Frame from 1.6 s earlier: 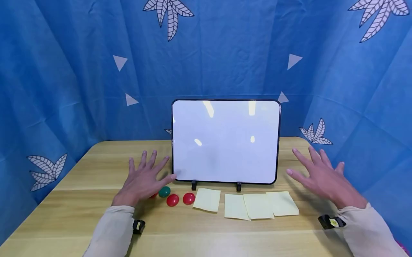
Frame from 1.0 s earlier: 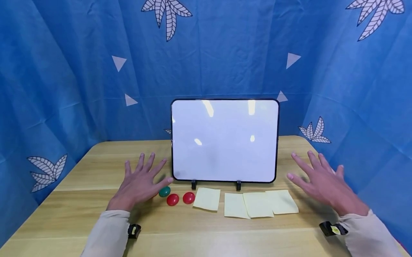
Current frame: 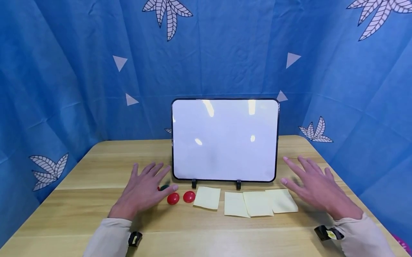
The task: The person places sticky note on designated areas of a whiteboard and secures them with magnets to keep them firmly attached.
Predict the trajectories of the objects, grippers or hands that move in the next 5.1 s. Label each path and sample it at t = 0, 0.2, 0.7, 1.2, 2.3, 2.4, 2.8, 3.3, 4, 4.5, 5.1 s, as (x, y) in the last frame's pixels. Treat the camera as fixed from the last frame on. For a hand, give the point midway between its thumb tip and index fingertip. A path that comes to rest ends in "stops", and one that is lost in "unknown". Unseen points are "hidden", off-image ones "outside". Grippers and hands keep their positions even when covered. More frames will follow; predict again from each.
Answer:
pale yellow sticky note: (281, 201) (281, 201) (281, 201) (281, 201) (281, 201) (281, 201) (282, 201) (282, 202) (281, 195) (278, 187) (276, 183)
left hand: (170, 177) (171, 180) (172, 187) (178, 191) (188, 192) (187, 192) (187, 194) (187, 197) stops
right hand: (282, 169) (281, 169) (281, 170) (281, 176) (280, 189) (280, 190) (283, 193) (286, 195) (288, 189) (289, 182) (287, 178)

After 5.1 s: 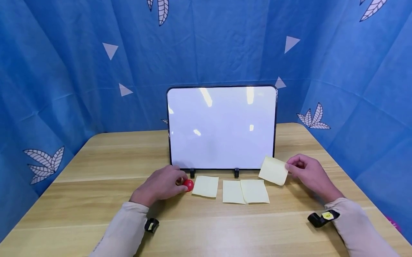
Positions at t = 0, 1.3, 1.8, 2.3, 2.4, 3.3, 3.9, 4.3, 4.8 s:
pale yellow sticky note: (274, 171) (266, 154) (263, 143) (260, 138) (259, 137) (261, 128) (263, 123) stops
round red magnet: (188, 186) (188, 186) (188, 186) (188, 186) (188, 186) (188, 186) (188, 185) (188, 181) (194, 176)
left hand: (184, 188) (182, 189) (182, 190) (182, 190) (182, 190) (182, 190) (184, 188) (185, 184) (191, 177)
right hand: (284, 166) (277, 147) (275, 137) (271, 131) (270, 129) (274, 119) stops

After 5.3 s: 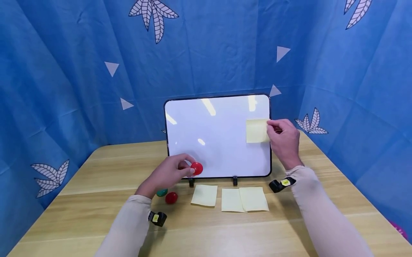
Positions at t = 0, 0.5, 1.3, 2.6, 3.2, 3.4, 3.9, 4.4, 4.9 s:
round red magnet: (196, 168) (201, 151) (224, 135) (255, 118) stops
left hand: (192, 170) (197, 152) (220, 136) (250, 119) (253, 117) (254, 118) (253, 121) (252, 120) (248, 128)

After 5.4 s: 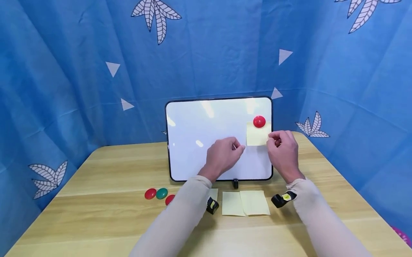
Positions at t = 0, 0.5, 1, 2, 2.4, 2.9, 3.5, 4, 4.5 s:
left hand: (239, 150) (229, 173) (212, 186) (190, 188) (179, 188) (167, 188) (165, 190) (167, 193) (168, 196)
right hand: (269, 137) (265, 147) (259, 158) (251, 180) (252, 184) (253, 187) (254, 189) stops

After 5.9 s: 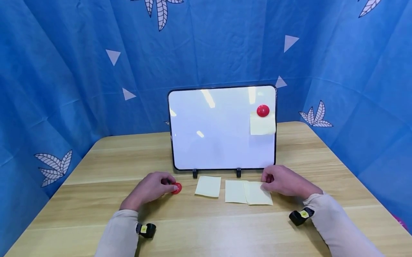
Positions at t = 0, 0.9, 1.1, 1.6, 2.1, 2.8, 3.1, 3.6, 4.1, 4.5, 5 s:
pale yellow sticky note: (258, 193) (258, 187) (256, 186) (253, 185) (251, 179) (251, 177) (251, 176) (250, 174) (253, 170) (251, 166) (250, 158)
right hand: (261, 185) (262, 178) (261, 177) (257, 178) (256, 175) (254, 171) (254, 169) (253, 166) (256, 161) (254, 156) (253, 147)

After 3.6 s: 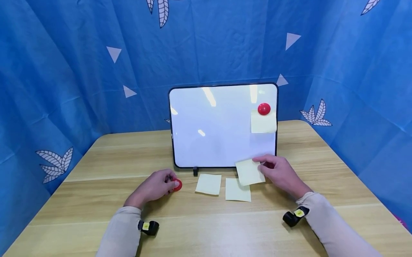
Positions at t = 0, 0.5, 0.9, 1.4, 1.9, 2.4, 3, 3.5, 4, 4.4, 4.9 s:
pale yellow sticky note: (250, 172) (253, 168) (252, 164) (251, 156) (252, 152) (249, 152) (244, 136) (240, 128) stops
round red magnet: (176, 185) (176, 184) (175, 184) (176, 185) (176, 186) (175, 185) (174, 183) (174, 183) (174, 181) (181, 172) (195, 160)
left hand: (175, 184) (175, 183) (174, 183) (173, 184) (173, 184) (173, 184) (171, 181) (172, 181) (172, 178) (178, 172) (191, 159)
right hand: (253, 164) (256, 159) (255, 154) (254, 146) (255, 141) (253, 141) (251, 128) (248, 122) stops

